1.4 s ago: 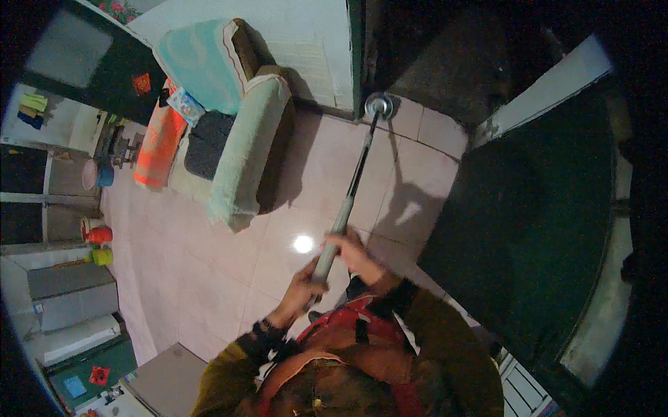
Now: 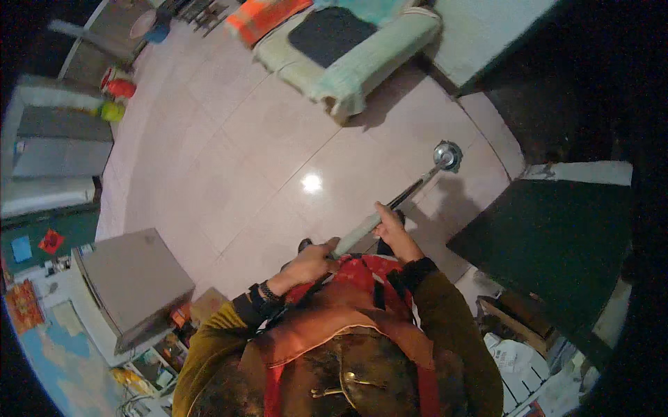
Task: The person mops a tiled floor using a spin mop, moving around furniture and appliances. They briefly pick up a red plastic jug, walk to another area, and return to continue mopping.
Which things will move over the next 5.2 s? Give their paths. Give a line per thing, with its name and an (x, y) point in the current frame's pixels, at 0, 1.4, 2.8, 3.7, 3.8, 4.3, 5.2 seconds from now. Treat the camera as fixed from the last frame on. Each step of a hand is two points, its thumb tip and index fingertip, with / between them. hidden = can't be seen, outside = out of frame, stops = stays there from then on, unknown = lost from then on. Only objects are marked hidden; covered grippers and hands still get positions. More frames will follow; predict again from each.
spin mop with grey handle: (402, 198) (392, 316) (298, 292) (321, 338) (330, 332) (315, 367) (263, 281)
left hand: (330, 267)/(336, 241) (326, 322)/(343, 315) (186, 280)/(207, 272) (249, 329)/(273, 325) (245, 330)/(273, 329) (263, 360)/(289, 361) (157, 266)/(175, 261)
right hand: (375, 202)/(373, 209) (383, 300)/(379, 298) (279, 262)/(266, 265) (307, 309)/(315, 308) (314, 301)/(316, 299) (308, 340)/(305, 336) (256, 259)/(251, 257)

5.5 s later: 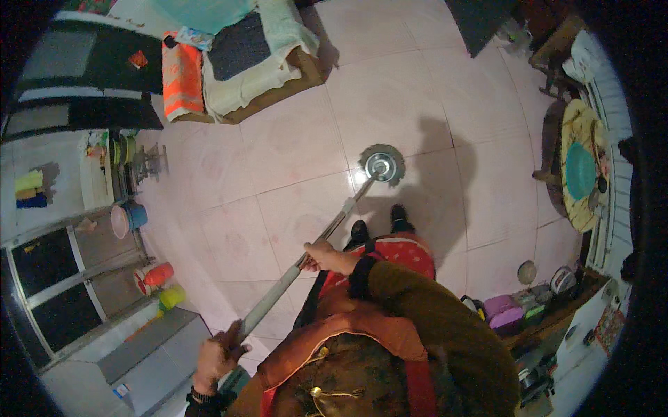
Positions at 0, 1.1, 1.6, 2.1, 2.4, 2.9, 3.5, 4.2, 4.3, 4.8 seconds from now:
spin mop with grey handle: (334, 225) (296, 239) (320, 172) (244, 241) (243, 271) (405, 222) (320, 245) (442, 288) (435, 292) (291, 265)
left hand: (252, 345)/(242, 318) (307, 369)/(287, 349) (306, 269)/(293, 244) (257, 336)/(242, 319) (235, 372)/(225, 350) (326, 288)/(340, 268) (229, 324)/(225, 302) (387, 294)/(400, 286) (379, 301)/(390, 294) (188, 312)/(192, 296)
right hand: (307, 242)/(307, 257) (298, 276)/(306, 281) (325, 168)/(329, 176) (266, 254)/(270, 250) (249, 292)/(256, 299) (397, 219)/(396, 224) (290, 253)/(290, 259) (433, 272)/(429, 267) (427, 275)/(424, 271) (267, 246)/(263, 251)

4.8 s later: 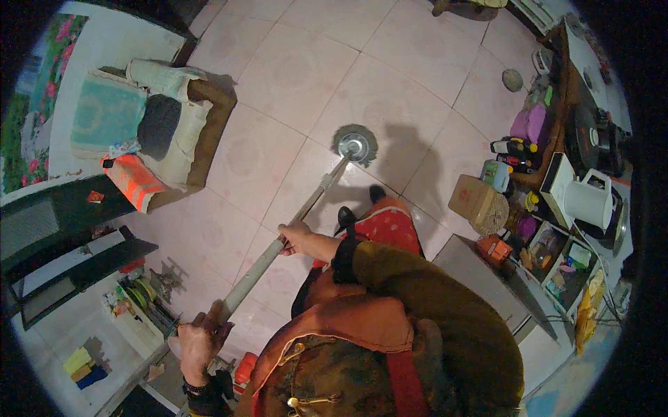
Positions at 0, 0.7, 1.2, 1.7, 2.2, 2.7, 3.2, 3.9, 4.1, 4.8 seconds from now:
spin mop with grey handle: (303, 213) (408, 207) (305, 285) (314, 238) (252, 326) (288, 249) (293, 306) (375, 284) (348, 321) (318, 343)
left hand: (230, 324)/(219, 297) (341, 298)/(342, 277) (300, 398)/(283, 386) (301, 329)/(291, 315) (273, 411)/(259, 399) (270, 335)/(266, 317) (243, 395)/(243, 377) (308, 353)/(320, 337) (279, 373)/(291, 363) (271, 390)/(272, 381)
right hand: (279, 227)/(281, 236) (398, 205)/(396, 209) (303, 290)/(307, 295) (323, 218)/(327, 218) (269, 341)/(274, 340) (297, 236)/(301, 243) (277, 320)/(281, 322) (363, 272)/(367, 274) (333, 308)/(335, 311) (317, 324)/(318, 328)

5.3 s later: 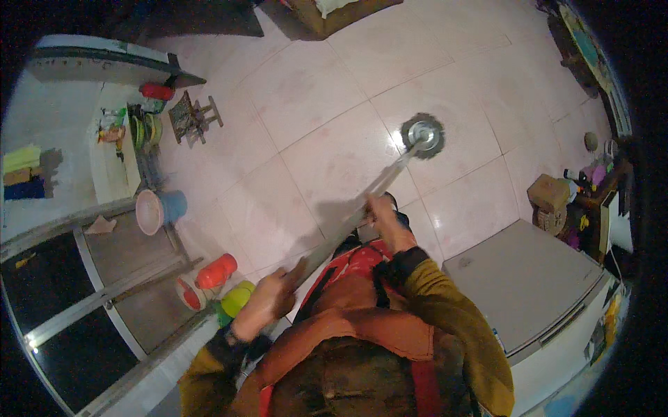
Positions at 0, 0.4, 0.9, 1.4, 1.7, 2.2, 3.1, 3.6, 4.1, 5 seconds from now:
spin mop with grey handle: (378, 188) (380, 203) (329, 196) (312, 198) (308, 164) (277, 133) (240, 190) (237, 216) (255, 274) (259, 320)
left hand: (296, 291)/(305, 258) (303, 303)/(307, 275) (304, 315)/(290, 287) (317, 323)/(293, 299) (304, 282)/(287, 252) (255, 227)/(246, 209) (271, 234)/(263, 245) (191, 221)/(202, 257) (206, 317)/(224, 340) (243, 309)/(268, 318)
right hand: (366, 194)/(366, 206) (367, 213)/(367, 223) (325, 210)/(332, 216) (317, 242)/(316, 232) (315, 193)/(323, 192) (297, 165)/(300, 162) (277, 195)/(284, 191) (278, 211)/(287, 207) (291, 240)/(293, 243) (289, 308)/(292, 301)

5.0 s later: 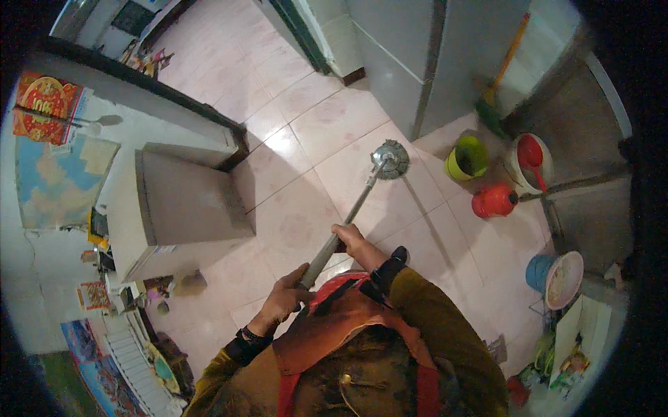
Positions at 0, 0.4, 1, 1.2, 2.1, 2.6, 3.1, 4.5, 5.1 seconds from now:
spin mop with grey handle: (352, 215) (334, 210) (301, 167) (276, 187) (272, 143) (254, 141) (229, 94) (283, 129) (260, 216)
left hand: (311, 297)/(305, 267) (294, 300)/(287, 277) (278, 241)/(279, 231) (265, 270)/(261, 261) (282, 177)/(277, 183) (262, 162)/(265, 172) (241, 107)/(244, 109) (282, 172)/(281, 176) (299, 248)/(287, 254)
right hand: (328, 227)/(329, 232) (311, 238)/(315, 244) (295, 201)/(301, 208) (272, 225)/(278, 230) (282, 170)/(295, 171) (265, 165)/(275, 167) (268, 118)/(273, 114) (298, 152)/(307, 158) (283, 241)/(293, 240)

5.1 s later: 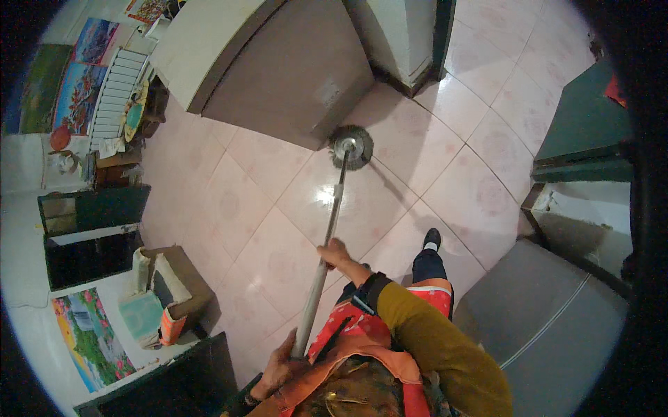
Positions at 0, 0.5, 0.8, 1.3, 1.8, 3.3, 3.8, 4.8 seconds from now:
spin mop with grey handle: (333, 221) (407, 214) (449, 260) (315, 286) (442, 279) (423, 376) (456, 375) (480, 407)
left hand: (305, 357)/(296, 329) (316, 336)/(325, 296) (346, 325)/(366, 296) (218, 364)/(220, 339) (344, 349)/(363, 324) (325, 390)/(353, 401) outside outside
right hand: (318, 248)/(325, 256) (382, 225)/(382, 235) (426, 252)/(422, 258) (282, 293)/(282, 303) (418, 266)/(419, 269) (417, 339)/(415, 339) (472, 386)/(470, 387) (492, 408)/(493, 406)

